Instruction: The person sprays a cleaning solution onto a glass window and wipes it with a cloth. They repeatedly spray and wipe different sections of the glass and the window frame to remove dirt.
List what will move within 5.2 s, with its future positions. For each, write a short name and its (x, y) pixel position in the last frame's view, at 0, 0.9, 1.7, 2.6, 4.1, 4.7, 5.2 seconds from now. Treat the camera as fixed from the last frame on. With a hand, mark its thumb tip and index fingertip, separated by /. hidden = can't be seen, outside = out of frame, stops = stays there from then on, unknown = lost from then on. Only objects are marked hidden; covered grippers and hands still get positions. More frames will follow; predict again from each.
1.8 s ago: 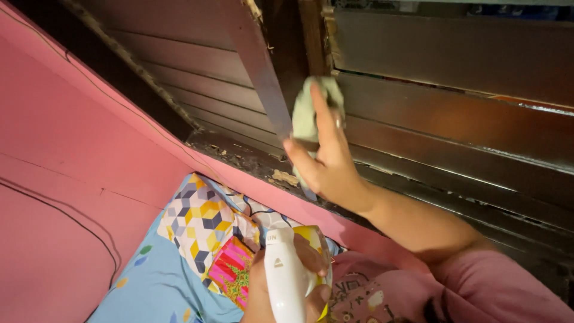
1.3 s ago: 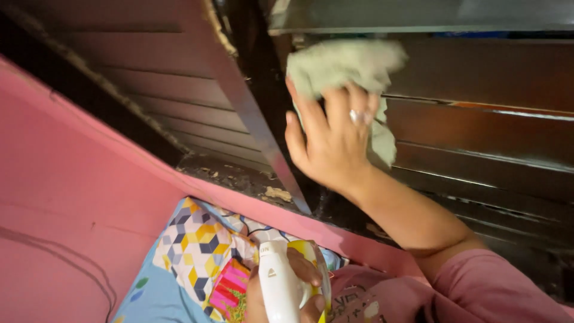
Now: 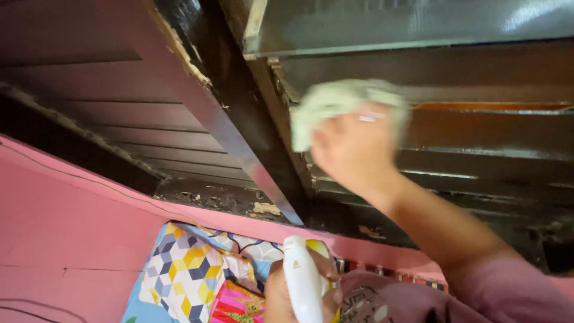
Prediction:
white and yellow spray bottle: (307, 278) (400, 253) (403, 238) (384, 230) (379, 255) (393, 273) (366, 269)
pale green cloth: (345, 106) outside (490, 105) (476, 108) (380, 118) (566, 154) (350, 162)
left hand: (343, 286)/(335, 280) (431, 279)/(419, 266) (435, 263)/(420, 255) (416, 264)/(404, 250) (407, 272)/(399, 263) (417, 272)/(397, 284) (394, 282)/(387, 274)
right hand: (321, 127)/(329, 128) (561, 115)/outside (447, 106)/(466, 102) (449, 114)/(475, 127) (355, 141)/(397, 101) (506, 166)/(510, 149) (354, 178)/(356, 154)

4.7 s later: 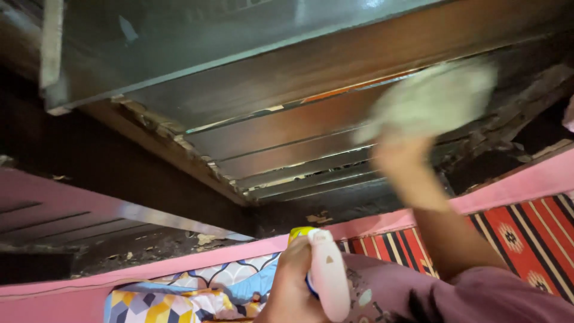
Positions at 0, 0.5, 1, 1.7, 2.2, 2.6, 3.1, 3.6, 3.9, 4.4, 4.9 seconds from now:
white and yellow spray bottle: (324, 269) (303, 271) (348, 262) (292, 270) (369, 237) (346, 229) (360, 232) (367, 226) (333, 220) (372, 222) (359, 221)
pale green cloth: (432, 100) (273, 160) (501, 103) (313, 113) (516, 139) (498, 162) (477, 157) (491, 161) (486, 160) (503, 189) (425, 195)
left hand: (343, 259)/(329, 279) (331, 272)/(323, 268) (369, 272)/(364, 261) (320, 268)/(305, 265) (371, 256)/(365, 200) (357, 245)/(346, 210) (365, 247)/(362, 214) (373, 242)/(365, 217) (343, 233)/(333, 210) (377, 236)/(373, 210) (368, 235)/(359, 213)
right hand: (397, 123)/(394, 108) (281, 174)/(275, 151) (441, 112)/(447, 113) (347, 116)/(321, 103) (503, 144)/(511, 135) (483, 175)/(484, 170) (472, 163)/(471, 158) (485, 170)/(483, 172) (455, 176)/(455, 174) (469, 216)/(478, 217) (441, 189)/(430, 190)

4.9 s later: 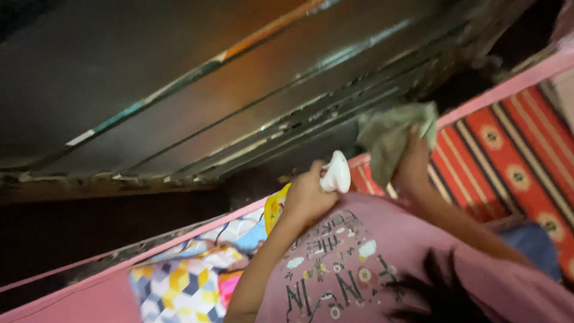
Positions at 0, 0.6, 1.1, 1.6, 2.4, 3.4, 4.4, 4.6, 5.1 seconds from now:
white and yellow spray bottle: (329, 179) (275, 217) (277, 218) (246, 242) (241, 228) (238, 225) (241, 225) (239, 220) (238, 216)
pale green cloth: (396, 135) (310, 143) (329, 132) (353, 123) (361, 120) (410, 101) (340, 124) (376, 112) (306, 152)
left hand: (339, 193)/(329, 170) (291, 231)/(267, 202) (292, 227)/(270, 198) (264, 234)/(229, 216) (250, 216)/(212, 217) (245, 214)/(215, 210) (252, 214)/(220, 208) (250, 209)/(215, 205) (249, 204)/(213, 198)
right hand: (411, 125)/(401, 127) (330, 122)/(309, 115) (331, 125)/(337, 109) (356, 103)/(330, 98) (335, 144)/(344, 124) (418, 91)/(421, 86) (327, 133)/(338, 118) (341, 135)/(345, 119) (305, 173)/(304, 155)

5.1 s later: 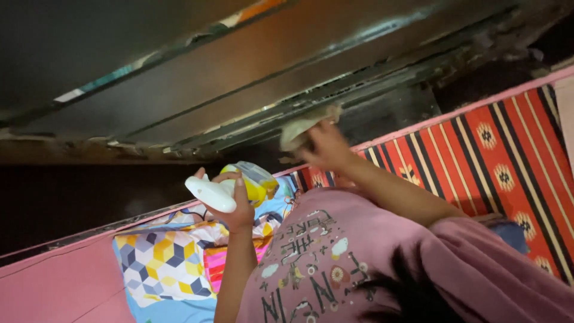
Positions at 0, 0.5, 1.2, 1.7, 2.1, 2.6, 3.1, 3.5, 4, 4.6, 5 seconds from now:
white and yellow spray bottle: (229, 189) (233, 197) (233, 197) (227, 185) (228, 192) (219, 191) (217, 185) (236, 176) (253, 200) (241, 187) (258, 178)
pale green cloth: (305, 128) (342, 114) (255, 140) (426, 76) (291, 129) (232, 151) (422, 79) (398, 73) (191, 155) (296, 120) (441, 57)
left hand: (241, 177)/(203, 168) (246, 189)/(209, 180) (246, 186)/(209, 178) (240, 175)/(202, 167) (243, 183)/(203, 176) (234, 181)/(200, 171) (230, 174)/(190, 169) (250, 165)/(209, 158) (271, 187)/(239, 176) (262, 181)/(224, 166) (274, 170)/(237, 156)
right hand: (301, 151)/(302, 131) (343, 108)/(348, 110) (256, 148)/(255, 137) (419, 77)/(439, 55) (275, 142)/(283, 143) (230, 156)/(236, 158) (402, 89)/(405, 82) (385, 73)/(401, 69) (206, 159)/(198, 149) (311, 120)/(303, 107) (443, 63)/(442, 51)

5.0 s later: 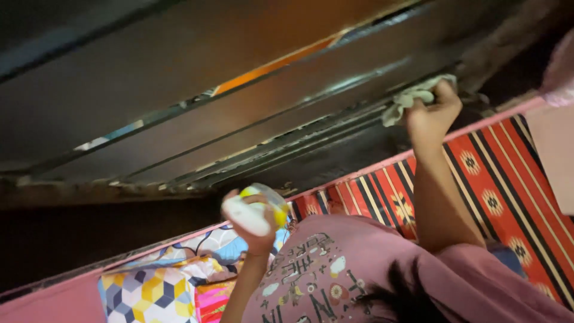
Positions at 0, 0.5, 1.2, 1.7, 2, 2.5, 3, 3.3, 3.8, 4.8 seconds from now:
white and yellow spray bottle: (257, 211) (265, 222) (267, 219) (265, 226) (267, 226) (259, 226) (255, 218) (256, 214) (260, 225) (248, 213)
pale green cloth: (414, 98) (307, 124) (330, 103) (435, 47) (308, 78) (139, 153) (458, 16) (445, 5) (55, 113) hidden
left hand: (271, 202)/(236, 190) (280, 220)/(274, 217) (286, 218)/(268, 208) (279, 219)/(254, 208) (285, 223)/(261, 211) (277, 218)/(241, 207) (272, 211)/(238, 202) (273, 207)/(241, 197) (276, 217)/(246, 204) (261, 205)/(228, 193)
right hand: (416, 102)/(414, 93) (288, 154)/(296, 134) (295, 128)/(307, 116) (440, 45)/(479, 30) (283, 94)/(308, 84) (138, 187)/(112, 178) (426, 40)/(495, 29) (429, 20)/outside (57, 151)/outside unknown

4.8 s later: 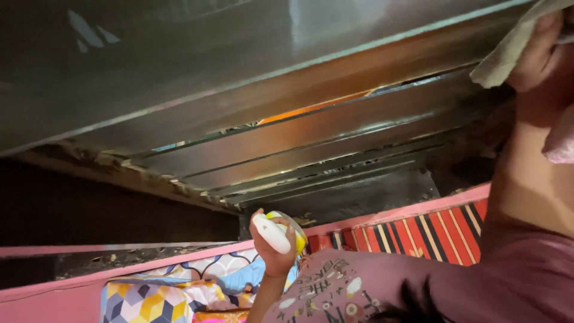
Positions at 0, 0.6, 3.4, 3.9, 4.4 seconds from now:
white and yellow spray bottle: (277, 233) (284, 239) (286, 240) (277, 227) (263, 244)
pale green cloth: hidden (184, 92) (458, 116) (460, 128) (256, 195)
left hand: (290, 228)/(262, 211) (297, 234)/(281, 222) (301, 237)/(270, 221) (288, 221)/(258, 212) (278, 227)/(242, 229)

